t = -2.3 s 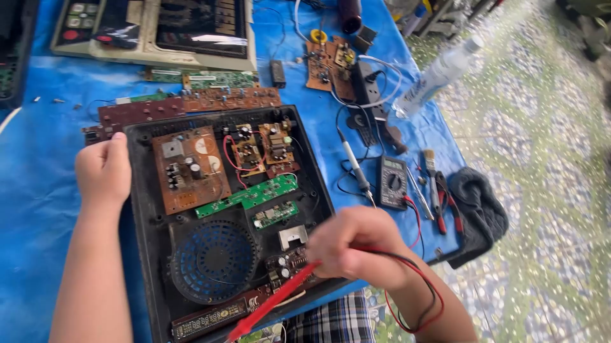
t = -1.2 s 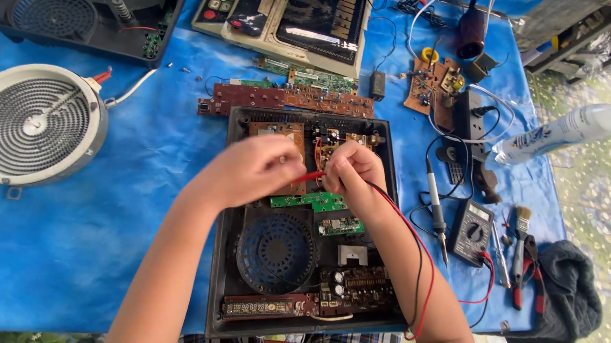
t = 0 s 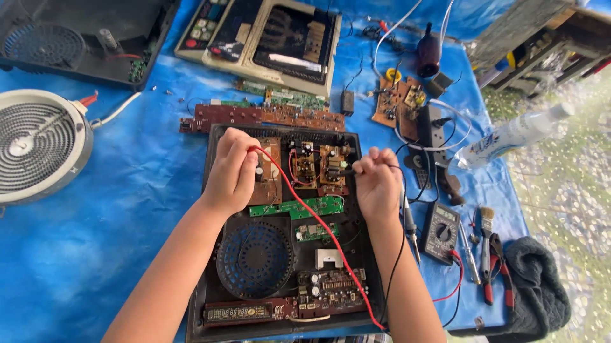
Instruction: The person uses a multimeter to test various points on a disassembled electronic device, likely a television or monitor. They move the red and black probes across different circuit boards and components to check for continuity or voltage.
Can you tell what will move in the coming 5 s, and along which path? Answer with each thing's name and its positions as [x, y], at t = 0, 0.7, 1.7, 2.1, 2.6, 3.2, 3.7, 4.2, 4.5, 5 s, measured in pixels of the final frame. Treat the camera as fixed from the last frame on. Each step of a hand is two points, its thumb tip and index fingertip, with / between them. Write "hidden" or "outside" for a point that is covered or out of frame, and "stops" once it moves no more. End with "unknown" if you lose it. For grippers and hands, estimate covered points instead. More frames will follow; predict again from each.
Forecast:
red multimeter probe: [250, 151] [313, 229] [340, 266] [338, 272] [337, 275] [337, 273] [340, 258] [340, 269] [322, 277] [324, 274]
black multimeter probe: [351, 171] [362, 194] [442, 270] [422, 259] outside [460, 308] [393, 213] [377, 253] [368, 254] [368, 255]
left hand: [249, 151]/[259, 155] [301, 226]/[311, 229] [342, 270]/[349, 270] [334, 273]/[346, 272] [332, 273]/[340, 274] [335, 273]/[342, 274] [338, 259]/[343, 260] [332, 268]/[342, 272] stops
right hand: [368, 169]/[382, 159] [370, 187]/[362, 158] [419, 261]/[420, 265] [443, 272]/[457, 272] outside [474, 311]/[481, 318] [395, 219]/[387, 214] [370, 269]/[359, 266] [359, 271]/[350, 268] [360, 269]/[350, 270]

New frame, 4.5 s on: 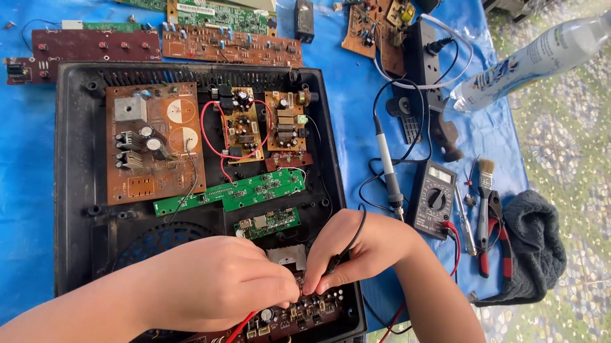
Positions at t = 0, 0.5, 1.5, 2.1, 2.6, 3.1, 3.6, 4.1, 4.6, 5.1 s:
red multimeter probe: [263, 309] [264, 305] [283, 305] [281, 310] [280, 310] [281, 308] [281, 309] [282, 308] [280, 307] [280, 316]
left hand: [271, 293]/[288, 300] [277, 293]/[292, 297] [281, 310]/[297, 305] [274, 308]/[299, 305] [273, 309]/[298, 304] [274, 308]/[297, 301] [272, 308]/[295, 303] [274, 308]/[298, 302] [276, 307]/[300, 301] [273, 308]/[296, 309]

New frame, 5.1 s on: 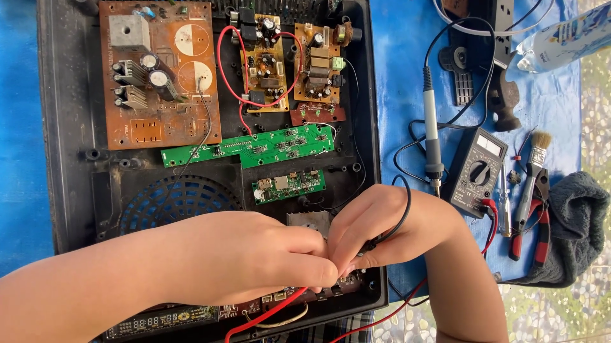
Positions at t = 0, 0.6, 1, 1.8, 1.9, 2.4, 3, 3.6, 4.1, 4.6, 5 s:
red multimeter probe: [301, 291] [304, 287] [306, 285] [303, 284] [303, 284] [305, 283] [309, 279] [306, 276] [312, 291] [311, 306] [310, 301]
black multimeter probe: [367, 247] [370, 250] [368, 252] [365, 247] [365, 247] [366, 247] [368, 251] [366, 252] [371, 256] [367, 266] [374, 263]
left hand: [293, 281]/[320, 286] [295, 285]/[315, 282] [293, 282]/[314, 281] [288, 279]/[308, 276] [289, 279]/[307, 278] [291, 278]/[312, 276] [292, 277]/[312, 275] [292, 273]/[309, 271] [303, 293]/[315, 290] [298, 302]/[310, 299] [297, 301]/[317, 302]
right hand: [350, 272]/[335, 275] [348, 274]/[336, 281] [348, 274]/[333, 282] [346, 267]/[331, 278] [346, 266]/[331, 278] [348, 265]/[333, 277] [350, 269]/[332, 283] [346, 268]/[331, 284] [352, 276]/[338, 291] [352, 279]/[334, 306] [356, 290]/[340, 302]

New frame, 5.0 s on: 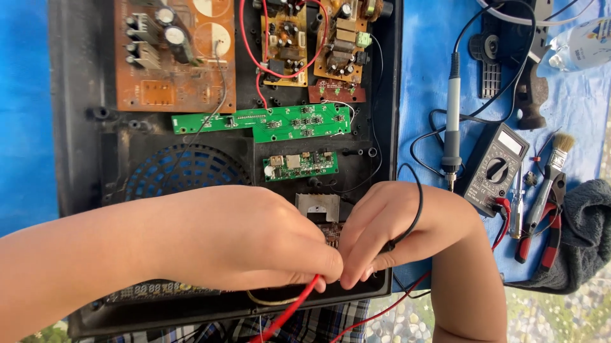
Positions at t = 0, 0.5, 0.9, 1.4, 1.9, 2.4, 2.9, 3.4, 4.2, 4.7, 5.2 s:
red multimeter probe: [315, 280] [300, 299] [290, 303] [296, 317] [281, 328] [285, 322] [280, 325] [286, 321] [282, 320] [286, 319] [288, 321]
black multimeter probe: [386, 248] [380, 243] [378, 251] [379, 249] [391, 309] [371, 311] [353, 293] [358, 300] [359, 292] [356, 293] [363, 297]
left hand: [303, 279]/[323, 282] outside/[301, 320] [277, 326]/[291, 323] [304, 335]/outside [287, 321]/[294, 310] [292, 320]/[292, 315] [290, 321]/[291, 313] [291, 327]/[291, 314] [282, 325]/[295, 307] [283, 332]/[297, 307] [285, 331]/[296, 312]
right hand: [365, 273]/[347, 284] [362, 276]/[340, 273] [356, 281]/[332, 277] [367, 256]/[333, 242] [435, 318]/[388, 276] [404, 317]/[354, 287] [390, 291]/[350, 279] [392, 307]/[362, 277] [385, 304]/[356, 271] [381, 308]/[349, 272] [395, 312]/[366, 279]

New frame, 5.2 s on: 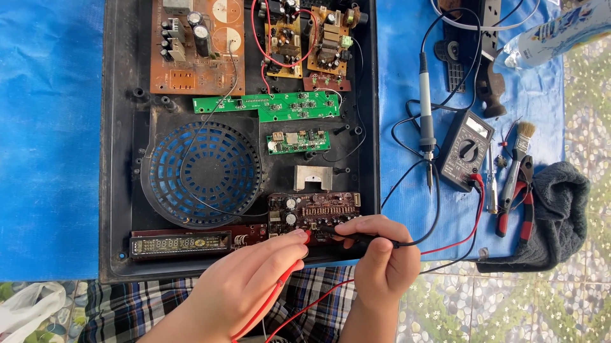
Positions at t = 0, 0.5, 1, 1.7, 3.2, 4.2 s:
black multimeter probe: [358, 237] [357, 238] [366, 236] [356, 232] [390, 242] [387, 226]
right hand: [383, 241]/[360, 227] [377, 238]/[349, 228] [394, 238]/[364, 228] [381, 227]/[352, 223] [432, 245]/[399, 228] [428, 214]/[390, 206]

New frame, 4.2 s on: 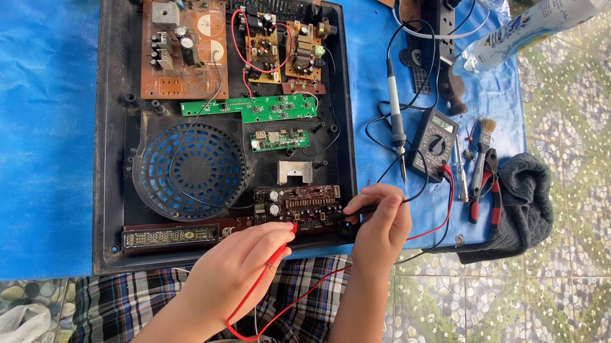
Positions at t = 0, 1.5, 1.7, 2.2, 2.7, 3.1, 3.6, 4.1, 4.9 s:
right hand: [397, 196]/[365, 193] [408, 205]/[377, 203] [405, 216]/[375, 211] [387, 218]/[355, 207] [384, 217]/[355, 212] [381, 214]/[355, 210] [390, 213]/[362, 212] [383, 211]/[358, 216] [382, 211]/[355, 215]

